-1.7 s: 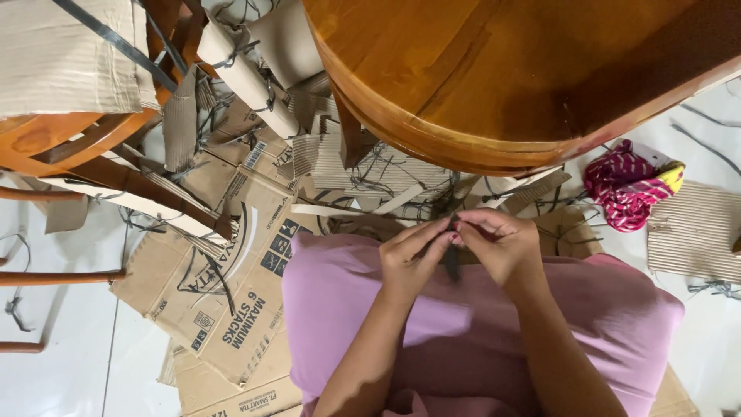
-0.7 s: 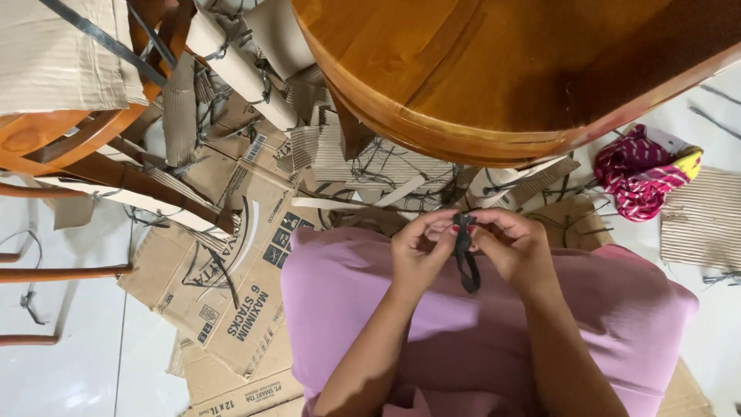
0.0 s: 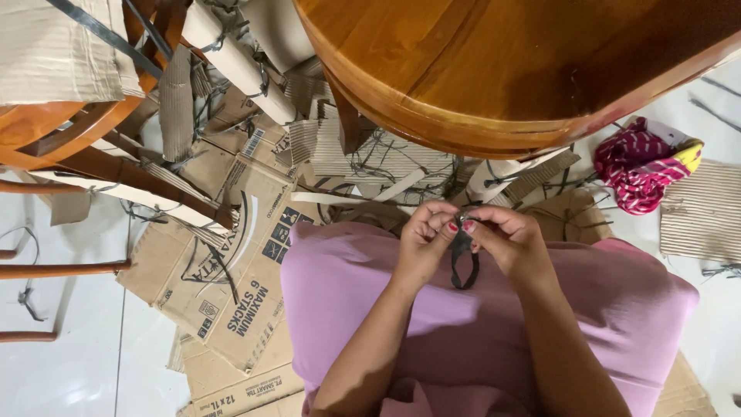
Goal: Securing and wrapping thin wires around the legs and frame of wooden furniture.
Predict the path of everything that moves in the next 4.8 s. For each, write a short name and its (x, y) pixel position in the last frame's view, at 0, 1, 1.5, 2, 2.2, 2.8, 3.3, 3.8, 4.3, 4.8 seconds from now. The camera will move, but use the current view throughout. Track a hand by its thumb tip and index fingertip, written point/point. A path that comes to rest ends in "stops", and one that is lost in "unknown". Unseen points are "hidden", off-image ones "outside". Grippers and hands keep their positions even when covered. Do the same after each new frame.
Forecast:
black plastic tie strip: (462, 246) (459, 227) (499, 232) (480, 215) (497, 212) (543, 214) (534, 235) (466, 220) (451, 207) (468, 204)
left hand: (458, 219)/(457, 206) (392, 197)/(402, 194) (450, 243)/(448, 237) (393, 198)/(400, 211) (386, 195)/(393, 206) (452, 239)/(448, 231) (429, 233)/(421, 196) (474, 237)/(467, 237) (461, 227)/(458, 236) (463, 231)/(460, 224)
right hand: (467, 224)/(463, 218) (500, 208)/(497, 206) (573, 192)/(566, 199) (498, 217)/(501, 233) (553, 199)/(551, 221) (598, 190)/(583, 206) (569, 198)/(555, 217) (482, 241)/(475, 249) (470, 229)/(466, 220) (473, 232)/(475, 229)

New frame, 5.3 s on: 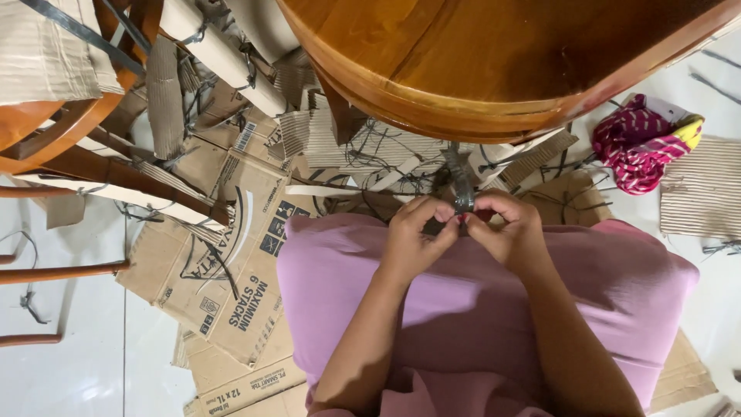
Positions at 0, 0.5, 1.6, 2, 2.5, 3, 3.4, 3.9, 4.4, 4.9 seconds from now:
black plastic tie strip: (462, 195) (466, 199) (530, 215) (476, 226) (482, 211) (492, 182) (466, 194) (463, 195) (463, 217) (466, 232)
left hand: (456, 217)/(451, 218) (389, 195)/(393, 200) (446, 213)/(434, 204) (470, 218)/(466, 204) (457, 202)/(463, 218) (425, 185)/(424, 182) (440, 183)/(439, 166) (429, 203)/(432, 201) (464, 237)/(465, 237) (470, 241)/(481, 217)
right hand: (463, 218)/(470, 215) (503, 196)/(502, 192) (553, 220)/(540, 214) (486, 230)/(479, 229) (505, 222)/(501, 213) (554, 176)/(554, 172) (489, 181)/(489, 177) (486, 199)/(483, 185) (477, 229)/(477, 226) (476, 246)/(477, 248)

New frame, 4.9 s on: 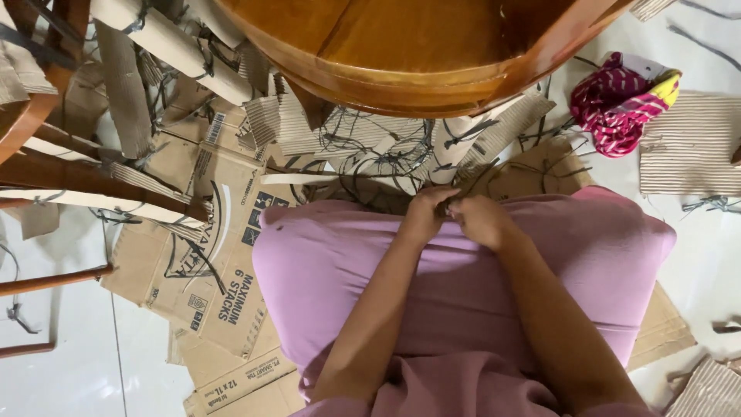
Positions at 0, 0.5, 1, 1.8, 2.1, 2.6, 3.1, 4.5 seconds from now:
black plastic tie strip: (447, 206) (441, 192) (435, 186) (437, 199) (441, 190) (443, 185) (442, 189) (442, 195)
left hand: (452, 214)/(460, 189) (441, 195)/(444, 193) (433, 181)/(429, 180) (441, 198)/(441, 196) (418, 187)/(429, 188) (420, 182)/(424, 180) (432, 190)/(434, 188) (442, 198)/(438, 189)
right hand: (457, 219)/(458, 221) (444, 199)/(443, 192) (442, 192)/(435, 194) (443, 199)/(439, 193) (455, 191)/(449, 189) (464, 191)/(452, 184) (455, 192)/(448, 185) (439, 206)/(446, 199)

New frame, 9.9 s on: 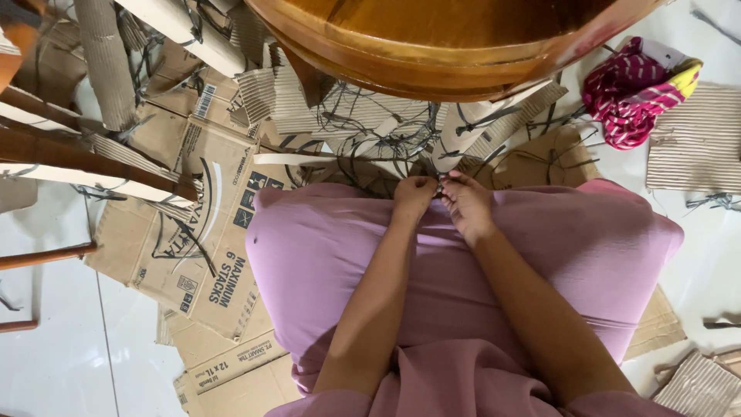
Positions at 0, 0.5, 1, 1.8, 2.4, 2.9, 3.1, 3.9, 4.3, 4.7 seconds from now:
round wooden chair: (446, 46) (446, 46) (446, 46) (446, 46) outside outside outside outside outside outside
black plastic tie strip: (441, 182) (441, 179) (439, 175) (453, 152) stops
left hand: (438, 181)/(434, 181) (435, 181)/(427, 178) (431, 171)/(429, 169) (431, 170)/(428, 167) (431, 175)/(430, 164) (432, 165)/(432, 147) (437, 163)/(441, 141) (403, 133)/(397, 115) (371, 91)/(332, 83) (362, 73)/(343, 63)
right hand: (440, 183)/(449, 174) (442, 182)/(449, 175) (445, 179)/(451, 173) (466, 174)/(482, 142) (430, 157)/(461, 136) (433, 153)/(464, 132) (439, 155)/(471, 131) (469, 133)/(507, 116) (490, 124)/(526, 104) (502, 127)/(529, 120)

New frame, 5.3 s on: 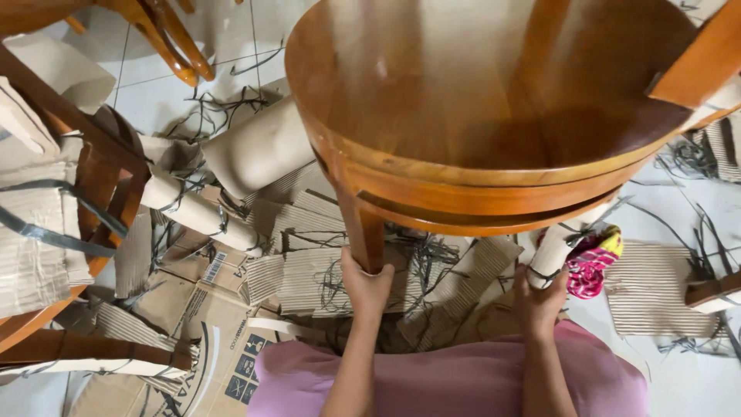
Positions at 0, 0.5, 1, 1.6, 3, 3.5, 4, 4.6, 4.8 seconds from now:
round wooden chair: (492, 116) (503, 131) (527, 145) (542, 163) (529, 181) (508, 210) stops
left hand: (386, 271)/(368, 256) (417, 285)/(398, 260) (438, 291)/(416, 268) (454, 295)/(434, 269) (443, 297)/(425, 272) (403, 367)/(403, 339) (418, 390)/(414, 380) (409, 379)/(412, 398) (404, 381)/(402, 386)
right hand: (523, 266)/(548, 262) (437, 311)/(474, 281) (399, 352)/(409, 312) (443, 364)/(451, 325) (419, 302)/(429, 283) (423, 338)/(423, 332) (407, 356)/(402, 336) (385, 333)/(381, 319) (390, 319)/(385, 309)

